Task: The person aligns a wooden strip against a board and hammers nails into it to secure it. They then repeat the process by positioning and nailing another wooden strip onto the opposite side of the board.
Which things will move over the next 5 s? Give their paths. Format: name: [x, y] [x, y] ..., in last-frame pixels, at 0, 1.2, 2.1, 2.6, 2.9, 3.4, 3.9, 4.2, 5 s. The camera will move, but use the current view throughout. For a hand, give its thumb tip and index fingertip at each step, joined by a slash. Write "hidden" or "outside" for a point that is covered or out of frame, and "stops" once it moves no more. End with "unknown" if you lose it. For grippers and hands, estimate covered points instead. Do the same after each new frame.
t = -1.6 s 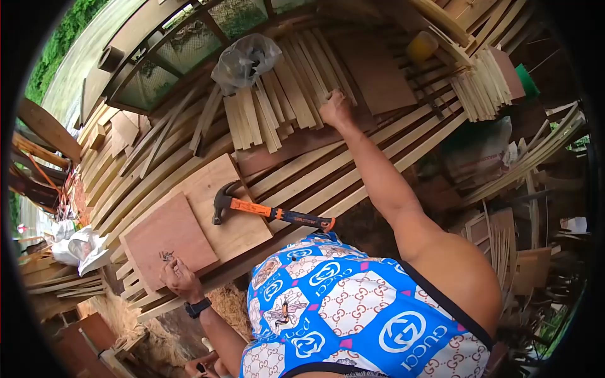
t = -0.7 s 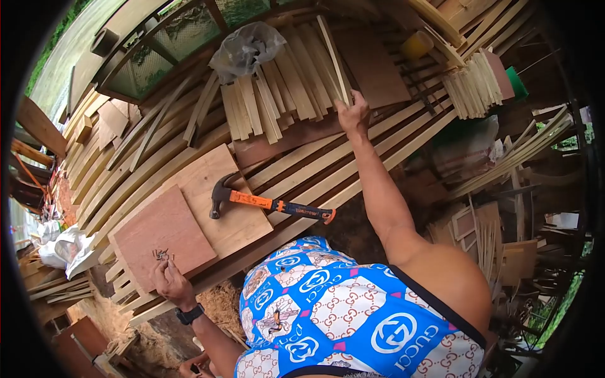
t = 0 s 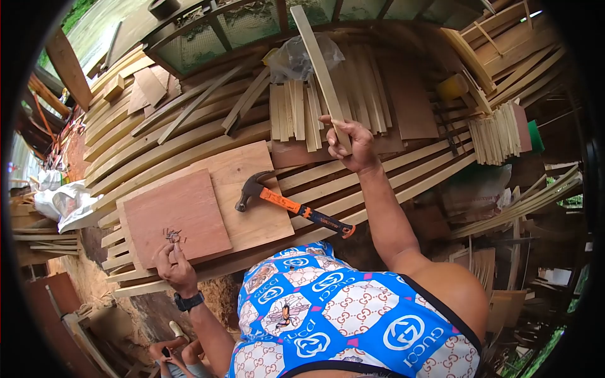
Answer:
long pale wooden strip: [322, 78] [215, 156] [196, 170] [197, 169] [182, 176] [165, 184] stops
left hand: [175, 247]/[173, 246] [148, 239]/[142, 236] [171, 188]/[166, 180] [170, 188]/[164, 179] [132, 198]/[124, 191] [131, 204]/[122, 198] [131, 206]/[121, 197] [132, 206]/[122, 198] [132, 207]/[124, 201]
right hand: [342, 122]/[321, 119] [252, 161]/[244, 148] [232, 165]/[224, 155] [220, 169]/[206, 154] [244, 165]/[234, 156] [216, 172]/[207, 167] [212, 174]/[202, 168] [211, 173]/[201, 168] [209, 178]/[203, 171]

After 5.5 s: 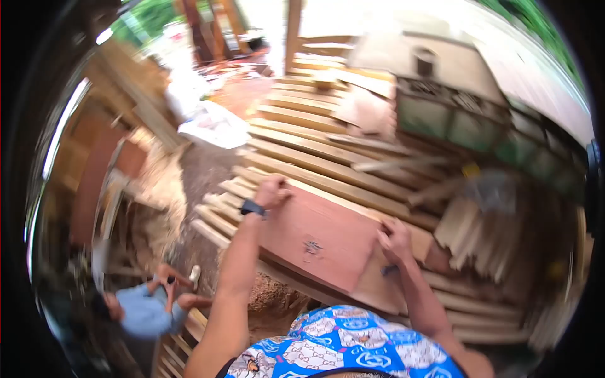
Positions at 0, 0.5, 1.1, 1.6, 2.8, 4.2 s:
short pale wooden strip: hidden hidden [475, 226] [380, 239] [272, 211] [275, 213]
left hand: [289, 192]/[283, 184] [288, 192]/[284, 175] [319, 212]/[315, 199] [377, 245]/[381, 235] [266, 213]/[270, 209] [273, 214]/[273, 212]
right hand: [379, 231]/[382, 231] [388, 237]/[390, 236] [465, 243]/[476, 229] [392, 265]/[382, 239] [379, 226]/[384, 216] [358, 212]/[368, 199]

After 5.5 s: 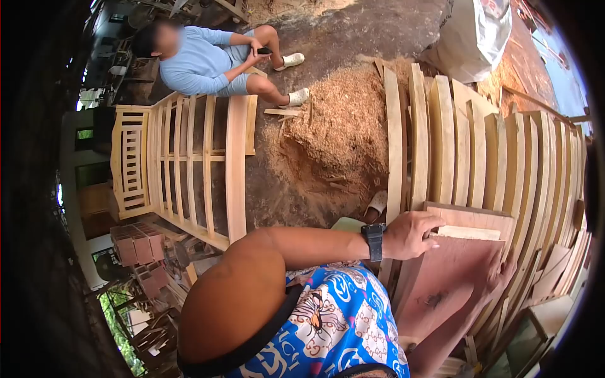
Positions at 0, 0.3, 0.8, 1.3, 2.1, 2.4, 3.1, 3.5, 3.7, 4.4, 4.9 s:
long pale wooden strip: [497, 283] [495, 284] [495, 308] [499, 303] [497, 279] [489, 312] [496, 305] [494, 291] [495, 288] [495, 295] [495, 295]
short pale wooden strip: [458, 232] [459, 232] [470, 237] [469, 236] [487, 243] [488, 234] [493, 236] hidden hidden hidden hidden
left hand: [436, 244]/[442, 222] [434, 246]/[441, 223] [433, 246]/[444, 227] [431, 245]/[443, 225] [493, 255]/[504, 236] [497, 246]/[501, 231] [498, 246]/[501, 233] [498, 248]/[501, 235] stops
right hand: [501, 251]/[513, 247] [499, 256]/[503, 254] [496, 261]/[501, 259] [501, 253]/[507, 249] [487, 306]/[497, 304] [447, 348]/[445, 347] [466, 334]/[454, 333] [460, 336]/[449, 335] stops

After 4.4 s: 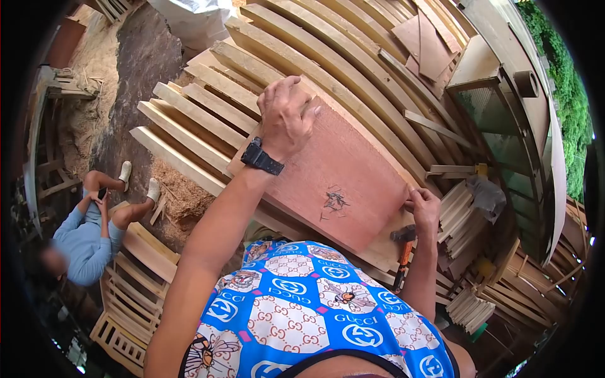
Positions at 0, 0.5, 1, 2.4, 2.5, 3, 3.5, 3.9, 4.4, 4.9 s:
long pale wooden strip: [367, 134] [366, 134] [370, 137] [336, 111] [337, 110] [346, 122] [343, 120] [350, 127] stops
short pale wooden strip: hidden hidden hidden hidden hidden [441, 196] [436, 207] [390, 223] [353, 213] [357, 207]
left hand: [315, 108]/[308, 98] [316, 107]/[310, 100] [318, 106]/[310, 104] [260, 64]/[252, 58] [258, 63]/[250, 57] [266, 61]/[269, 55] [264, 58]/[268, 53] [267, 63]/[270, 58] stops
right hand: [411, 186]/[408, 191] [411, 186]/[410, 189] [412, 186]/[410, 189] [440, 219]/[442, 217] [439, 219]/[440, 215] [423, 209]/[428, 206] [428, 220]/[429, 212] [388, 245]/[392, 222] [338, 231]/[342, 211] [337, 225]/[348, 202]

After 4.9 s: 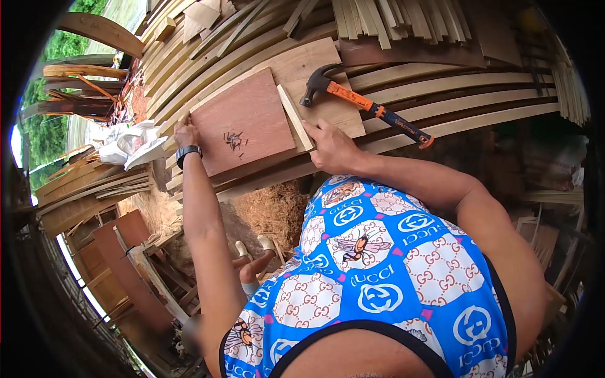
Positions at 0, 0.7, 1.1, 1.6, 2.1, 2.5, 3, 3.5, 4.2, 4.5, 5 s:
long pale wooden strip: [225, 87] [228, 86] [227, 87] [226, 85] [227, 86] [224, 84] [201, 96] [223, 73] [212, 85] [223, 83] [223, 83]
short pale wooden strip: hidden hidden hidden hidden hidden hidden [191, 143] [195, 135] [206, 157] stops
short pale wooden strip: [295, 118] [291, 119] [287, 108] [286, 102] [286, 102] [284, 102] [262, 113] [317, 130] stops
left hand: [187, 115]/[189, 111] [187, 116]/[189, 111] [188, 117]/[190, 111] [187, 116]/[188, 110] [186, 117]/[187, 111] [186, 116]/[187, 110] [187, 154]/[185, 156] [200, 156]/[198, 154] [220, 195]/[206, 185] [221, 193]/[207, 186] [220, 193]/[208, 190]
right hand: [317, 146]/[304, 120] [314, 153]/[298, 122] [310, 143]/[297, 117] [307, 138]/[296, 110] [307, 139]/[295, 111] [309, 139]/[295, 111] [270, 103]/[259, 86] [207, 93]/[199, 83] [193, 128]/[181, 127] [214, 166]/[200, 152] [217, 173]/[201, 153]

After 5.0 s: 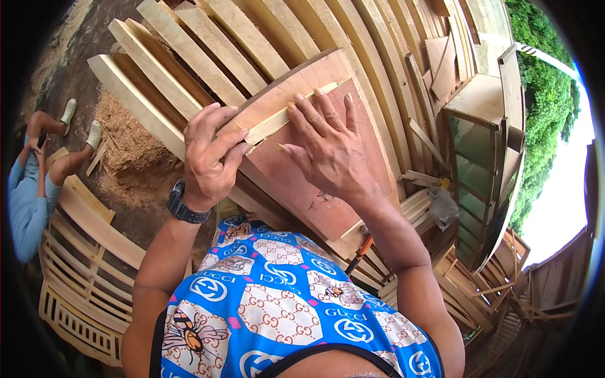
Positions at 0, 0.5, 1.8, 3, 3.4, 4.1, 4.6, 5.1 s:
long pale wooden strip: [378, 135] [378, 135] [378, 135] [378, 135] [384, 129] [381, 121] [385, 141] [377, 142]
short pale wooden strip: [288, 114] [291, 116] [289, 119] [284, 125] [328, 96] [323, 95] [275, 127] [285, 118]
left hand: [241, 144]/[246, 132] [244, 147]/[250, 131] [246, 149]/[249, 136] [232, 130]/[230, 117] [347, 104]/[338, 81] [337, 103]/[333, 82] [344, 106]/[345, 82] [340, 104]/[337, 85]

